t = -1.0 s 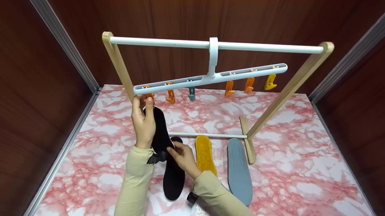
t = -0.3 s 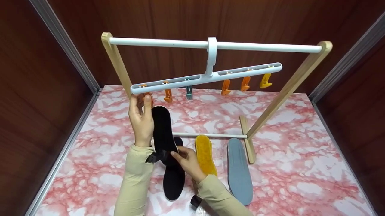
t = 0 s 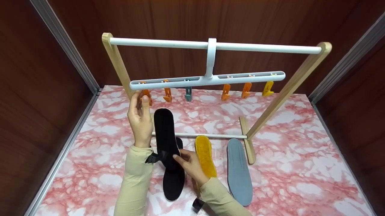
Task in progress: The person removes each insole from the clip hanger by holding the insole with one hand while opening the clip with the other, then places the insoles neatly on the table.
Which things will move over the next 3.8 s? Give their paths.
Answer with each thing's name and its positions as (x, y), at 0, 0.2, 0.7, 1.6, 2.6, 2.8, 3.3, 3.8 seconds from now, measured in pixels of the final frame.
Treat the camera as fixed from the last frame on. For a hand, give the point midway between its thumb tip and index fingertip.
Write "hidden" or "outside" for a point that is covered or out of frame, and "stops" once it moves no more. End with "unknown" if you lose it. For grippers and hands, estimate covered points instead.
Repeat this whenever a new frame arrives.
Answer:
black insole: (167, 139) (167, 142) (171, 150) (173, 163) (172, 167) stops
left hand: (148, 91) (147, 90) (147, 90) (149, 92) (150, 106) (153, 113) (169, 131) (172, 136)
right hand: (176, 153) (177, 157) (178, 165) (180, 172) (180, 174) (181, 172) stops

